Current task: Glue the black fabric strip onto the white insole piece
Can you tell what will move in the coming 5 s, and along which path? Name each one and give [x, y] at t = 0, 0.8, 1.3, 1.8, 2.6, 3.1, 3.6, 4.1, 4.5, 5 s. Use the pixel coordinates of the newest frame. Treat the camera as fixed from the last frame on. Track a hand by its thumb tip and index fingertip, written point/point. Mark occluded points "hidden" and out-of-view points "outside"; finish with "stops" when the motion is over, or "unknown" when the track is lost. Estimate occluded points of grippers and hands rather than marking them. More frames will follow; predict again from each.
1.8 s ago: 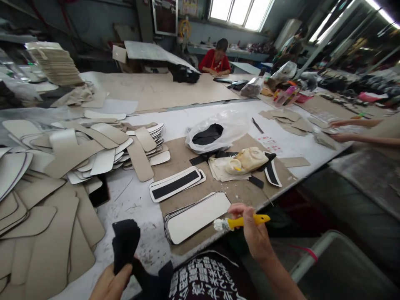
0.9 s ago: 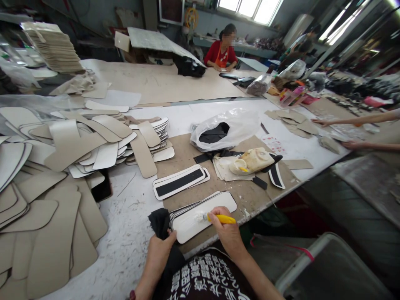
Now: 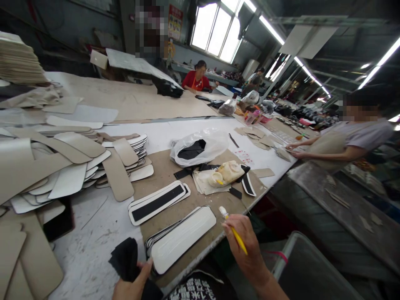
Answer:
yellow-handled glue brush: [234, 231] [187, 267] [194, 240] [196, 234] [208, 229] [220, 214] [217, 211] [217, 211] [218, 210] [224, 211]
bunch of black fabric strips: [127, 264] [119, 275] [137, 259] [135, 263] [131, 263] [134, 258] [135, 257] [135, 256] [136, 253] [134, 258]
black fabric strip: hidden [159, 286] [172, 252] [176, 246] [183, 246] [186, 235] stops
left hand: [151, 258]/[144, 258] [144, 280]/[142, 280] [156, 257]/[153, 261] [160, 256]/[157, 264] [158, 256]/[153, 266] [161, 253]/[155, 263] [162, 252]/[156, 263] [162, 252]/[154, 264] [163, 250]/[157, 263] [160, 253]/[154, 265]
right hand: [228, 227]/[226, 226] [173, 277]/[180, 281] [190, 242]/[188, 243] [194, 235]/[191, 236] [201, 235]/[204, 234] [210, 213]/[213, 214] [209, 212]/[212, 213] [209, 212]/[212, 213] [209, 212]/[211, 213] [216, 208]/[221, 215]

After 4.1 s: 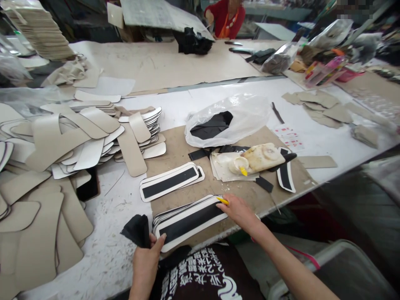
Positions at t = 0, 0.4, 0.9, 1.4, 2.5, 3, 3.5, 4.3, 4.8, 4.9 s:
yellow-handled glue brush: [231, 205] [232, 204] [240, 209] [235, 214] [233, 218] [236, 210] [239, 205] [228, 204] [230, 213] [230, 214]
bunch of black fabric strips: [138, 232] [138, 232] [138, 233] [139, 231] [121, 247] hidden hidden [123, 232] [117, 238] [115, 239]
black fabric strip: [191, 222] [190, 221] [193, 221] [191, 224] [178, 227] [180, 222] [182, 218] [180, 211] [177, 219] [176, 220]
white insole piece: [191, 223] [191, 223] [191, 223] [191, 225] [178, 228] [180, 223] [182, 219] [180, 212] [177, 220] [177, 220]
left hand: [163, 234]/[156, 243] [164, 234]/[157, 243] [162, 234]/[156, 243] [162, 234]/[156, 241] [143, 246]/[144, 238] unknown
right hand: [220, 205]/[223, 206] [220, 205]/[223, 205] [229, 204]/[235, 212] [221, 208]/[230, 216] [215, 205]/[222, 209] [220, 196]/[221, 200] [227, 184]/[225, 195] [210, 196]/[220, 205] [212, 204]/[221, 213] [211, 205]/[221, 213]

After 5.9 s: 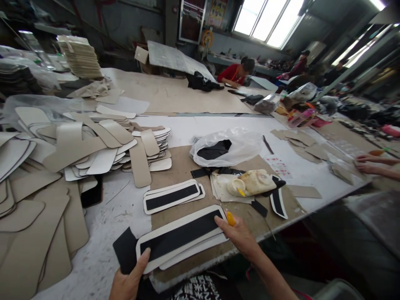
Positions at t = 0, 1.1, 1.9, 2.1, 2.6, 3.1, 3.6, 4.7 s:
yellow-handled glue brush: [233, 225] [228, 221] [219, 207] [211, 193] [221, 204] [191, 242] [224, 233] [187, 262]
bunch of black fabric strips: [126, 252] [130, 243] [132, 221] [131, 208] [133, 232] [140, 241] [138, 243] [137, 248]
black fabric strip: [181, 235] [184, 228] [177, 214] [174, 199] [172, 194] stops
white insole piece: [181, 237] [184, 229] [177, 215] [174, 201] [172, 195] stops
left hand: [149, 248]/[143, 241] [150, 241]/[149, 249] [148, 222]/[144, 232] [150, 207]/[147, 211] [153, 231]/[148, 236] [160, 250]/[154, 248] [162, 249]/[155, 250] [159, 252]/[156, 253]
right hand: [215, 217]/[222, 226] [214, 212]/[221, 222] [206, 193]/[212, 203] [199, 186]/[206, 194] [220, 185]/[211, 193] [192, 235]/[191, 240] [223, 232]/[220, 231] [185, 260]/[184, 265]

